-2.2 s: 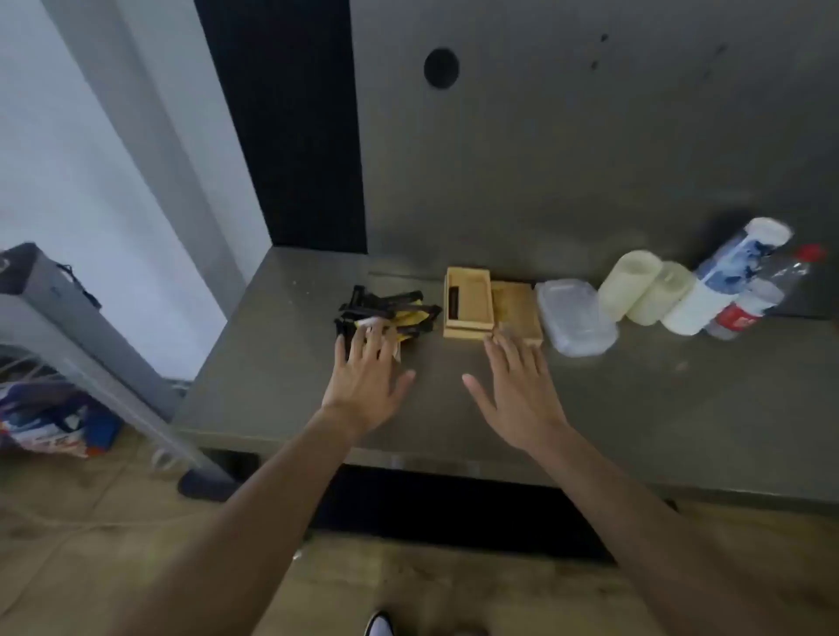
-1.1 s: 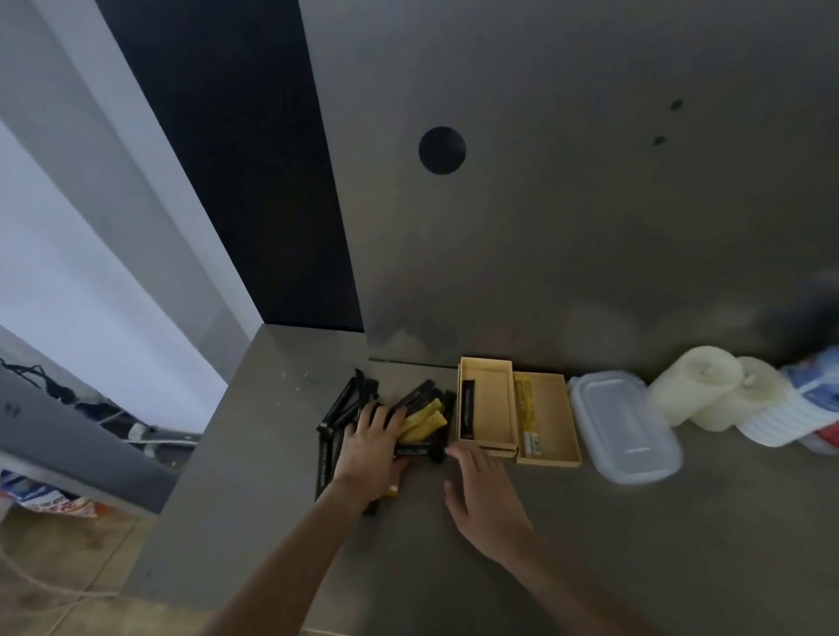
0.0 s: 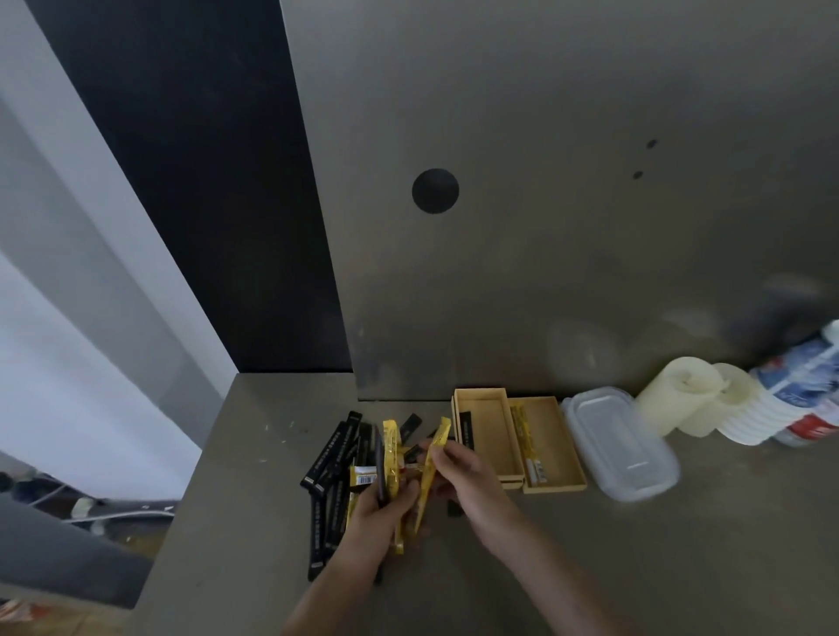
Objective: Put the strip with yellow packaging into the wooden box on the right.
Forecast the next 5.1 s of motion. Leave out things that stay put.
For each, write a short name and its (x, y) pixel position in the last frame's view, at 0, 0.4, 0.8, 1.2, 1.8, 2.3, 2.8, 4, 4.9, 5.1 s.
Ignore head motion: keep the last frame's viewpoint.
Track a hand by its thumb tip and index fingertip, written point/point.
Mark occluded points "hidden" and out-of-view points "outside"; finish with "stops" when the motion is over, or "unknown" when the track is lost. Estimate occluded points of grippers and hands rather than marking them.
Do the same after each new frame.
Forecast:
yellow strip packet: (430, 472) (441, 452) (439, 454) (453, 444) (456, 453) (463, 434) (478, 420) (533, 436) (545, 436) (545, 436)
yellow strip packet: (392, 472) (392, 465) (392, 458) (392, 450) (419, 444) (395, 441) (397, 434) (409, 454) stops
black strip packet: (380, 472) (391, 468) (375, 469) (380, 453) (407, 460) (378, 442) (385, 437) (378, 442) stops
left hand: (416, 486)/(421, 484) (424, 491)/(419, 480) (418, 489)/(403, 488) (435, 480)/(422, 484) (433, 478)/(426, 472) (429, 462)/(424, 475) (437, 459)/(432, 466) (415, 462)/(423, 448) (411, 463)/(417, 448) (408, 462)/(414, 447)
right hand: (430, 451)/(418, 455) (437, 453)/(432, 445) (437, 454)/(430, 449) (453, 444)/(443, 432) (459, 438)/(453, 443) (464, 435)/(453, 433) (477, 420)/(465, 425) (535, 449)/(536, 429) (573, 435)/(564, 438) (569, 434)/(563, 439)

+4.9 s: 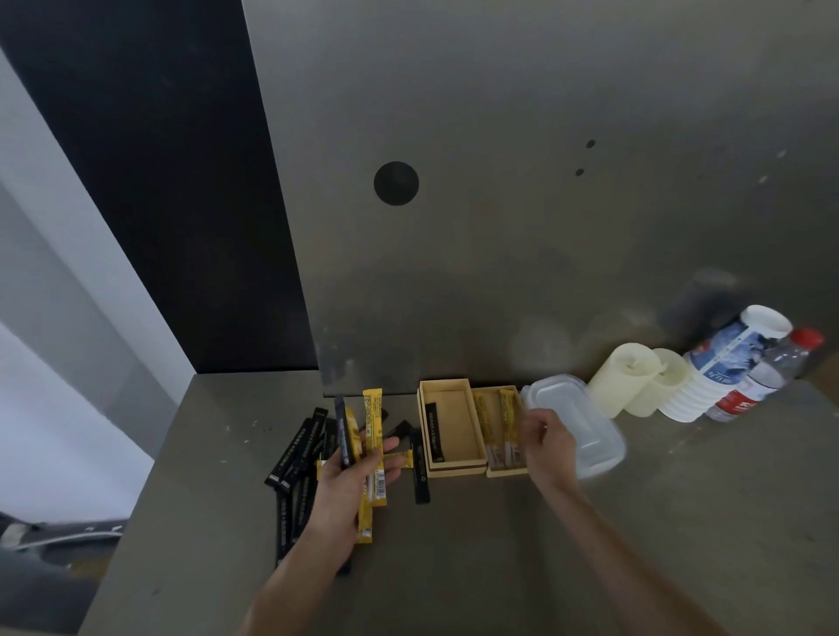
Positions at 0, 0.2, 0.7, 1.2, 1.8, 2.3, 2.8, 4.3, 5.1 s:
yellow strip packet: (375, 446) (376, 446) (378, 444) (375, 468) (433, 439) (491, 414) (501, 413) stops
yellow strip packet: (361, 479) (360, 477) (363, 481) (368, 522) (383, 514) (359, 502) (363, 493) (402, 439) (409, 494)
black strip packet: (343, 434) (342, 434) (346, 435) (374, 442) (389, 448) (360, 451) (338, 450) (343, 435) (369, 442)
left hand: (377, 452)/(383, 437) (374, 451)/(380, 437) (380, 458)/(385, 438) (402, 463)/(401, 455) (407, 463)/(410, 465) (383, 463)/(387, 463) (369, 452)/(384, 453) (361, 442)/(377, 429) (396, 467)/(391, 448)
right hand: (531, 419)/(523, 422) (528, 419)/(523, 424) (493, 433)/(490, 418) (419, 425)/(415, 433) (452, 422)/(448, 429) (506, 428)/(508, 410) (495, 427)/(496, 411) (436, 447)/(437, 425) (404, 493)/(399, 508)

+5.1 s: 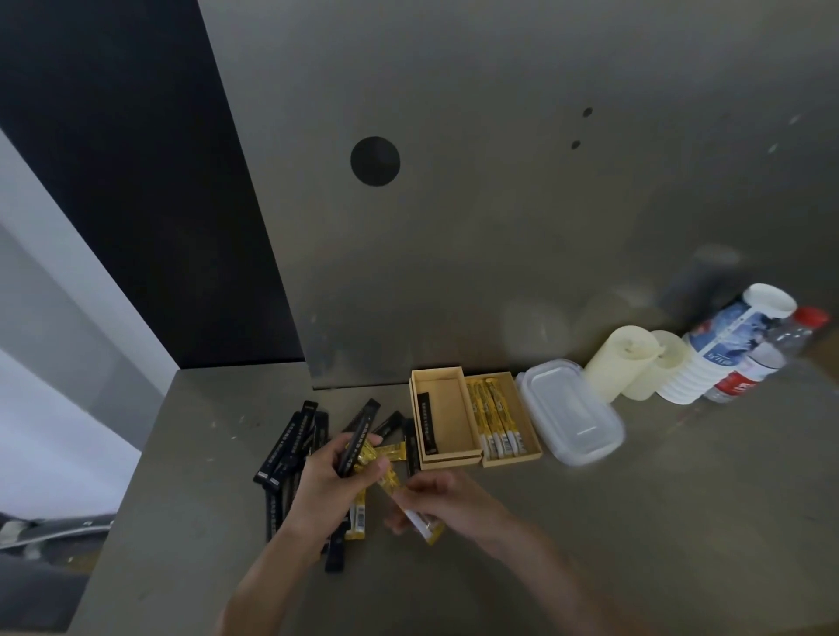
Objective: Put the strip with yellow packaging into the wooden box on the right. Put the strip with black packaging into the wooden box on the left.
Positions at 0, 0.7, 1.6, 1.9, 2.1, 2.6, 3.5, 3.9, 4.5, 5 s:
yellow strip packet: (399, 493) (509, 407) (508, 401) (517, 412) stops
black strip packet: (358, 438) (338, 449) (344, 450) (365, 442) (382, 451) (440, 426) (433, 451) (435, 456) (480, 406) (436, 421)
left hand: (386, 463)/(381, 443) (357, 452)/(365, 450) (339, 447)/(368, 442) (364, 456)/(368, 439) (384, 468)/(381, 455) (377, 455)/(393, 464) (392, 464)/(398, 462) (366, 452)/(383, 445) (383, 472)/(388, 468) (359, 466)/(363, 460)
right hand: (394, 490)/(391, 504) (513, 412)/(524, 413) (503, 431)/(508, 417) (424, 427)/(424, 422) (383, 438)/(384, 445) (448, 417)/(445, 437) (444, 440)/(430, 454) (439, 460)/(432, 452) (481, 400)/(480, 406) (438, 425)/(441, 413)

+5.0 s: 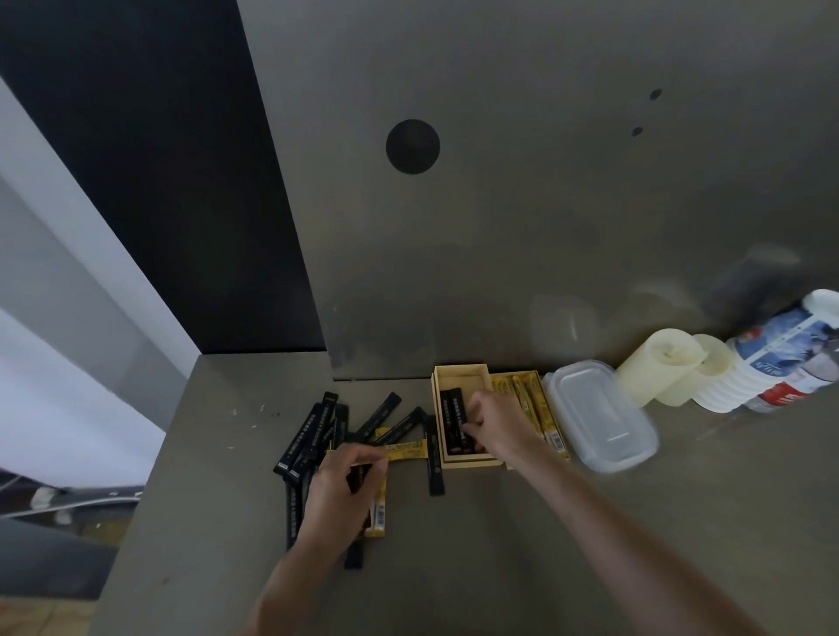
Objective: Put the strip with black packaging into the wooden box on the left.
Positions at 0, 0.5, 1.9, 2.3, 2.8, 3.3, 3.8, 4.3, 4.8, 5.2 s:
black strip packet: (434, 456) (434, 456) (455, 420) (428, 432) (421, 453) (485, 404) (464, 423) (466, 416) stops
yellow strip packet: (387, 452) (379, 451) (371, 462) (382, 455) (377, 455) (386, 449) (379, 452) (397, 434) (406, 441) (420, 440)
left hand: (381, 466)/(386, 459) (360, 466)/(358, 445) (359, 473)/(356, 455) (379, 468)/(379, 457) (423, 470)/(425, 487) (371, 457)/(370, 440) (366, 468)/(363, 449) (382, 452)/(388, 466) (385, 453)/(404, 473) (381, 440)/(426, 466)
right hand: (462, 425)/(465, 412) (466, 418)/(464, 417) (488, 445)/(481, 445) (454, 469)/(446, 470) (438, 459)/(437, 454) (496, 390)/(496, 386) (471, 414)/(472, 414) (437, 423)/(435, 415) (418, 433)/(407, 422) (428, 423)/(423, 429)

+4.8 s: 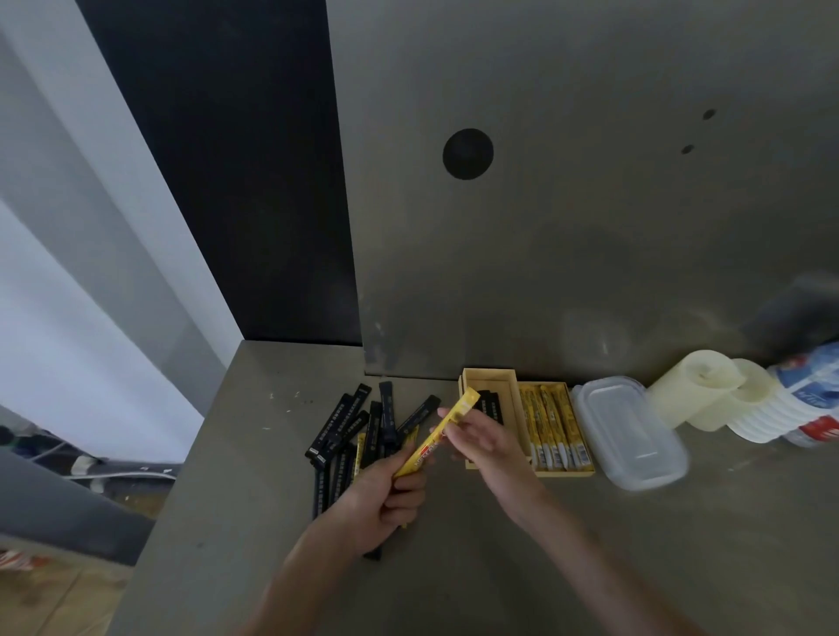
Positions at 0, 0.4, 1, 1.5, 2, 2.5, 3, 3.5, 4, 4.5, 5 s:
yellow strip packet: (437, 434) (450, 435) (451, 428) (478, 428) (488, 446) (497, 442) (540, 413) (534, 414) (543, 412) stops
black strip packet: (417, 417) (417, 417) (417, 417) (417, 417) (417, 417) (417, 417) (417, 417) (415, 419) (422, 421) (441, 440) (455, 462)
left hand: (414, 445)/(432, 466) (412, 432)/(453, 461) (426, 442)/(445, 456) (442, 452)/(456, 462) (437, 472)/(445, 440) (439, 466)/(440, 461) (391, 467)/(395, 462) (410, 431)/(402, 421) (418, 435)/(411, 434) (407, 458)/(406, 419) (433, 454)/(432, 435)
right hand: (448, 427)/(437, 417) (458, 420)/(452, 426) (447, 438)/(450, 424) (474, 426)/(466, 433) (490, 440)/(478, 429) (484, 445)/(483, 436) (532, 410)/(538, 403) (532, 418)/(534, 420) (506, 424)/(503, 419) (469, 460)/(463, 448) (469, 468)/(466, 453)

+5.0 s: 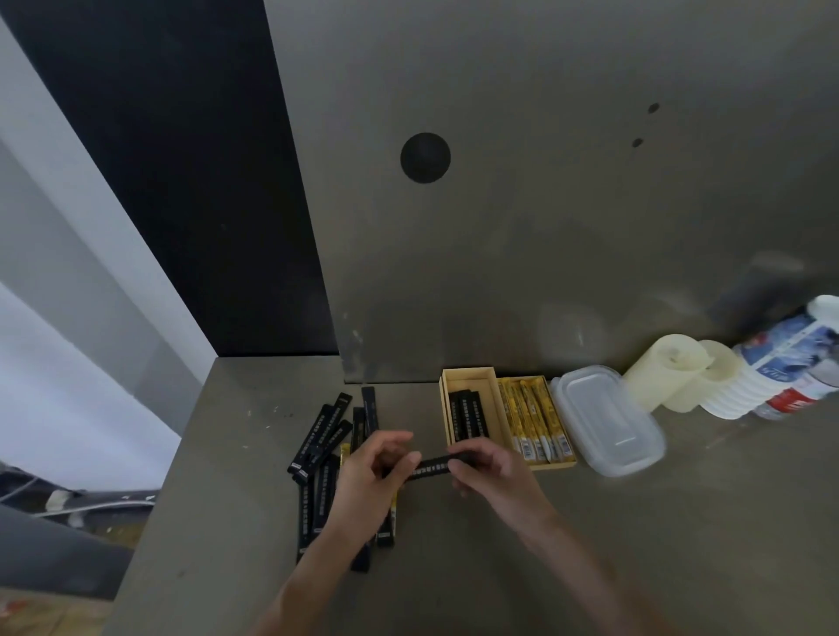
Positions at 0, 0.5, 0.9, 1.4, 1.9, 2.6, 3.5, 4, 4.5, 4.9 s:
black strip packet: (435, 466) (476, 421) (489, 415) (477, 419) (486, 411) stops
black strip packet: (370, 410) (370, 410) (370, 410) (370, 410) (376, 413) (404, 420) (437, 441) (447, 454) (512, 428) (505, 432)
left hand: (415, 459)/(413, 440) (399, 458)/(402, 458) (374, 459)/(379, 463) (370, 447)/(365, 451) (381, 434)/(363, 439) (381, 455)/(389, 470) (415, 479)/(412, 479) (414, 474)/(417, 480) (353, 456)/(370, 472) (354, 458)/(369, 475)
right hand: (451, 470)/(448, 455) (487, 410)/(495, 394) (484, 405)/(483, 381) (482, 418)/(480, 402) (496, 451)/(488, 442) (465, 425)/(459, 420) (461, 431)/(459, 434) (447, 456)/(446, 455) (517, 426)/(507, 424) (508, 431)/(503, 433)

